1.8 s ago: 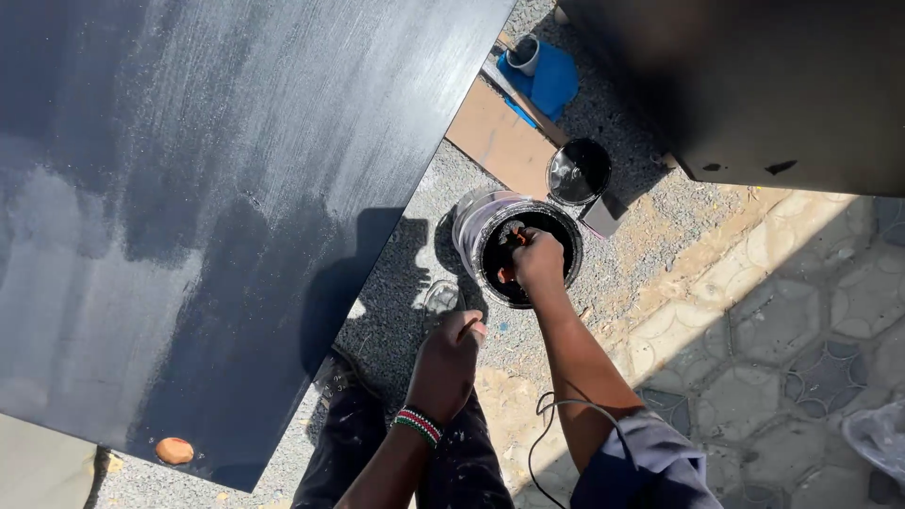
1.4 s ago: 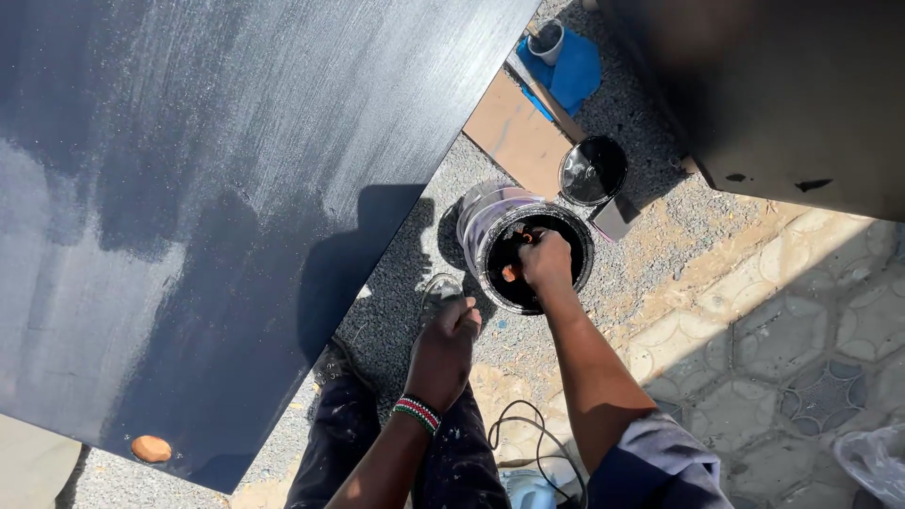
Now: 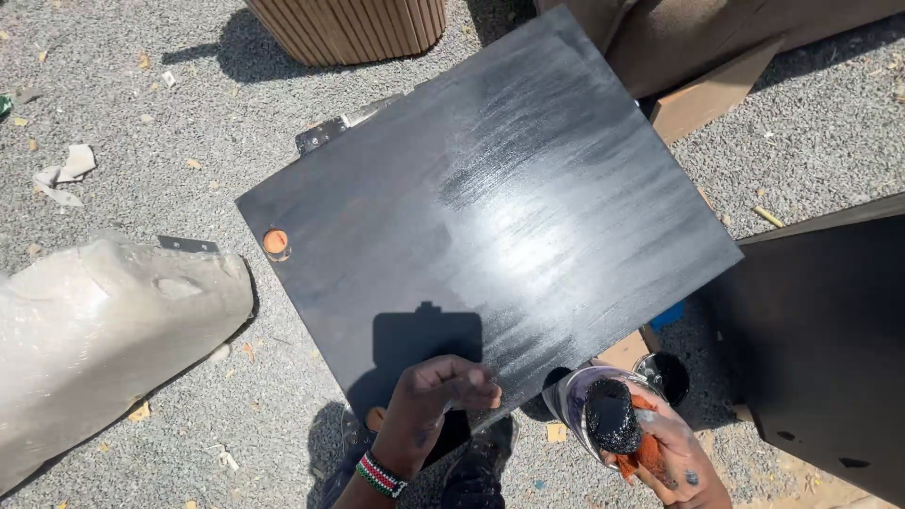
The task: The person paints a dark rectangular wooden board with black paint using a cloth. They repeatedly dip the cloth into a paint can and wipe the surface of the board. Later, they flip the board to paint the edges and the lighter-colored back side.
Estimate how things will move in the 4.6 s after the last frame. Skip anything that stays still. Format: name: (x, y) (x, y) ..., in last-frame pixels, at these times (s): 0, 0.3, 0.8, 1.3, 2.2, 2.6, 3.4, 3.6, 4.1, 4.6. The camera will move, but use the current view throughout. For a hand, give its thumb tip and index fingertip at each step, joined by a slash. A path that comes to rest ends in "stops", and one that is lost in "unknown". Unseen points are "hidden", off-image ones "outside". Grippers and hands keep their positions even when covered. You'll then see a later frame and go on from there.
paint-soaked orange cloth: (621, 427) (473, 398) (480, 390) (426, 355) (502, 284) (523, 235) (440, 287) (336, 365) (493, 353) (617, 419)
large black wooden board: (488, 233) (488, 233) (489, 249) (476, 229) (472, 229) (472, 236) (491, 242) (470, 236) (441, 294) (441, 294)
left hand: (481, 374)/(489, 381) (316, 339)/(332, 355) (343, 319)/(324, 329) (341, 312)/(303, 331) (321, 286)/(307, 303) (321, 289)/(306, 303) (316, 289)/(310, 303) (308, 299)/(275, 330) (473, 347)/(467, 364) (587, 455)/(579, 472)
right hand: (629, 403)/(598, 370) (489, 387)/(483, 354) (485, 389)/(490, 365) (433, 343)/(433, 339) (506, 287)/(513, 282) (522, 255)/(527, 248) (440, 301)/(451, 295) (337, 383)/(333, 371) (487, 371)/(500, 370) (617, 416)/(629, 428)

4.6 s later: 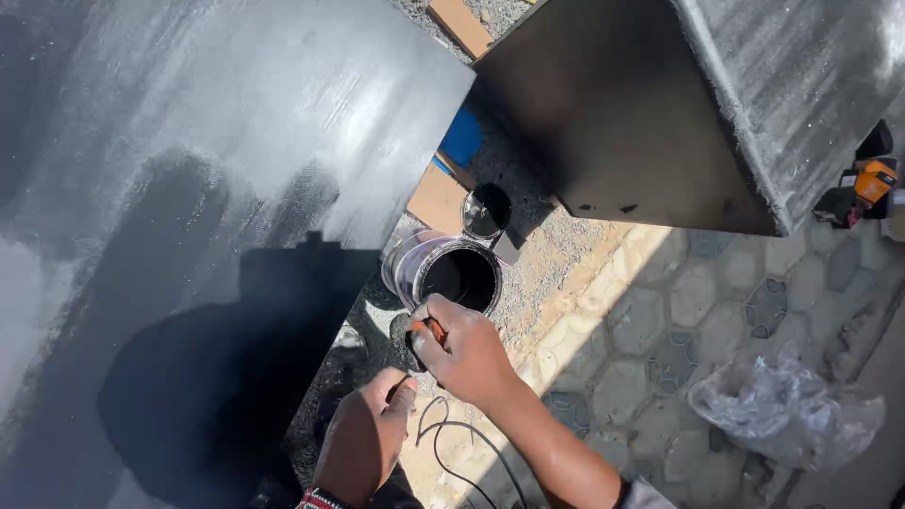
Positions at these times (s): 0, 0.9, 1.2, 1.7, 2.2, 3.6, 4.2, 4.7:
paint-soaked orange cloth: (421, 335) (443, 291) (455, 304) (465, 305) (354, 359) (69, 198) outside outside
large black wooden board: (184, 212) (184, 212) (184, 212) (184, 212) (184, 212) (253, 181) (219, 190) (280, 209)
left hand: (412, 384)/(412, 402) (426, 337)/(414, 320) (418, 335)/(406, 313) (433, 333)/(424, 313) (148, 417)/(156, 394) outside outside outside
right hand: (420, 332)/(435, 338) (454, 278)/(455, 278) (458, 292)/(456, 295) (466, 284)/(466, 285) (363, 359)/(336, 333) (80, 203)/(74, 198) outside outside

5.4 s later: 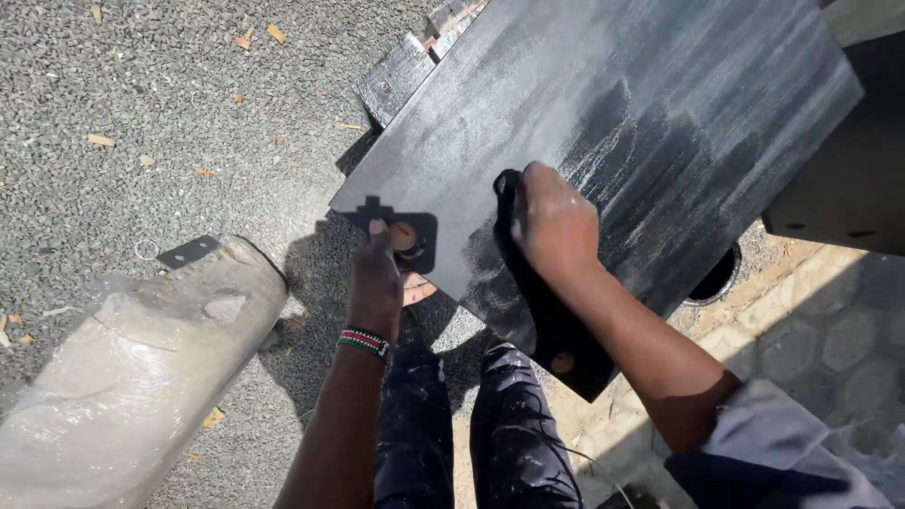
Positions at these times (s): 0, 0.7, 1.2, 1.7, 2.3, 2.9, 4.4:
paint-soaked orange cloth: (512, 187) (553, 71) (531, 296) (681, 274) (644, 277) (696, 286) (476, 128)
large black wooden board: (601, 148) (612, 136) (592, 151) (525, 214) (525, 214) (525, 214) (598, 119)
left hand: (384, 208)/(398, 234) (349, 208)/(382, 233) (359, 221)/(368, 278) (747, 297)/(751, 302) (672, 290)/(656, 278) (693, 303)/(676, 286) (351, 178)/(335, 156)
right hand: (524, 200)/(529, 195) (568, 78)/(572, 76) (534, 293)/(529, 288) (683, 272)/(683, 264) (655, 272)/(647, 268) (704, 276)/(689, 278) (480, 146)/(486, 136)

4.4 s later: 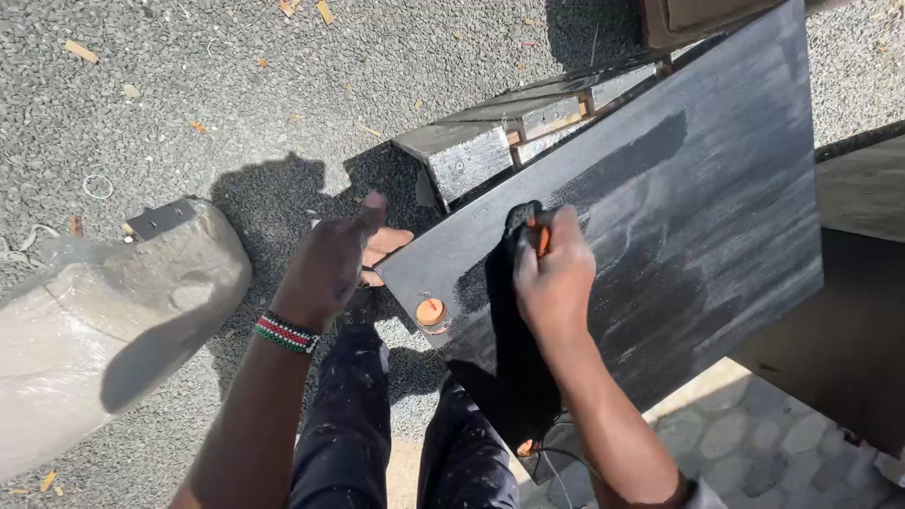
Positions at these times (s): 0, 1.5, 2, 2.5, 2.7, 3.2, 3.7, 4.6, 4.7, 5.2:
paint-soaked orange cloth: (532, 226) (435, 182) (420, 311) (471, 376) (571, 420) (726, 428) (699, 410) (644, 391) (632, 410) outside
large black wooden board: (629, 240) (634, 246) (628, 255) (630, 269) (666, 302) (703, 311) (678, 266) (638, 276) (627, 288) (647, 482)
left hand: (403, 243)/(391, 214) (265, 264)/(383, 274) (271, 301)/(383, 282) (341, 332)/(368, 287) (392, 333)/(352, 310) (614, 226)/(576, 200) (622, 113)/(590, 140) (646, 100)/(612, 128) (650, 131)/(604, 131) (769, 440)/(720, 430)
right hand: (530, 244)/(539, 237) (439, 204)/(447, 203) (429, 340)/(426, 320) (470, 375)/(463, 359) (575, 401)/(575, 405) (714, 435)/(726, 417) (703, 410)/(700, 405) (665, 404)/(653, 395) (653, 430)/(639, 418) outside

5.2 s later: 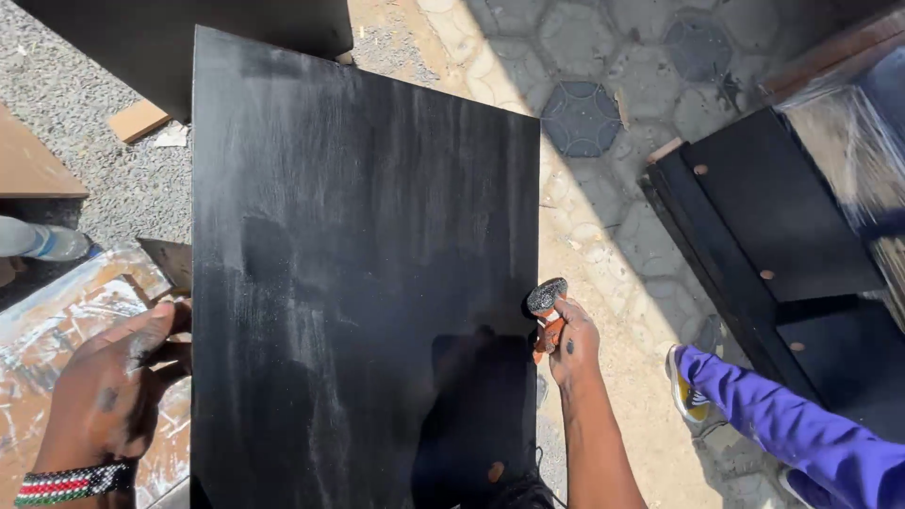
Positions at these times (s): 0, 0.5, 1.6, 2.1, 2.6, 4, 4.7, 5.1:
paint-soaked orange cloth: (547, 311) (695, 393) (721, 443) (708, 487) outside (836, 143) (890, 34) (860, 28)
large black wooden board: (368, 297) (641, 284) (840, 346) (839, 438) (850, 338) (833, 42) outside outside
left hand: (169, 308)/(207, 330) (606, 221)/(614, 206) outside outside (843, 321)/(874, 333) (871, 56)/(867, 58) outside outside
right hand: (555, 300)/(552, 310) (707, 388)/(701, 390) (734, 450)/(723, 424) (715, 484)/(705, 467) outside/(778, 490) (826, 136)/(833, 147) (881, 18)/(886, 29) (855, 16)/(857, 29)

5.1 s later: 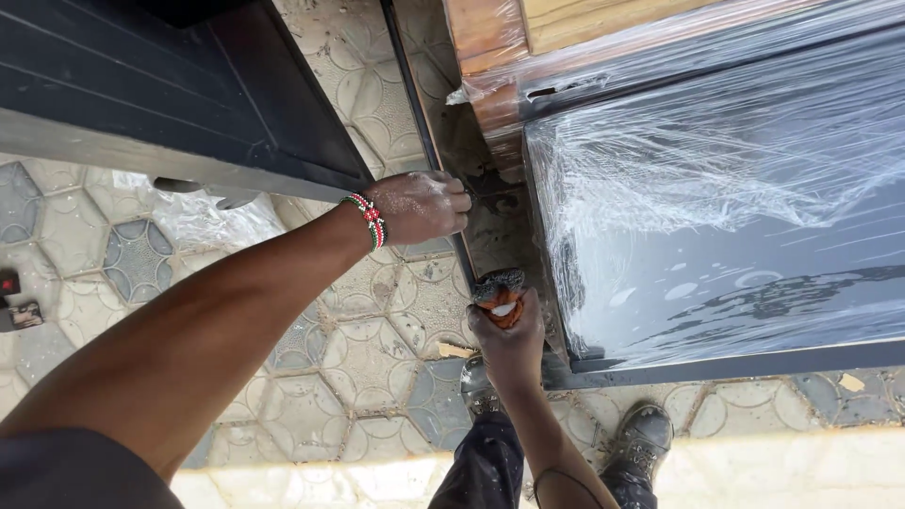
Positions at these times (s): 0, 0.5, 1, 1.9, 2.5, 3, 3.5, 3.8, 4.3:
paint-soaked orange cloth: (499, 297) (540, 340) (691, 434) (761, 455) outside outside outside outside outside
large black wooden board: (434, 163) (472, 183) (510, 260) (510, 260) hidden hidden hidden hidden hidden
narrow black panel with tan back: (726, 337) (726, 337) (726, 337) (718, 384) outside outside outside outside outside
left hand: (454, 179)/(447, 176) (491, 239)/(505, 215) (610, 476)/(605, 454) (661, 411)/(665, 398) outside outside outside outside outside
right hand: (478, 309)/(498, 300) (521, 348)/(540, 339) (699, 442)/(695, 432) (767, 465)/(759, 431) outside/(628, 508) outside outside outside outside

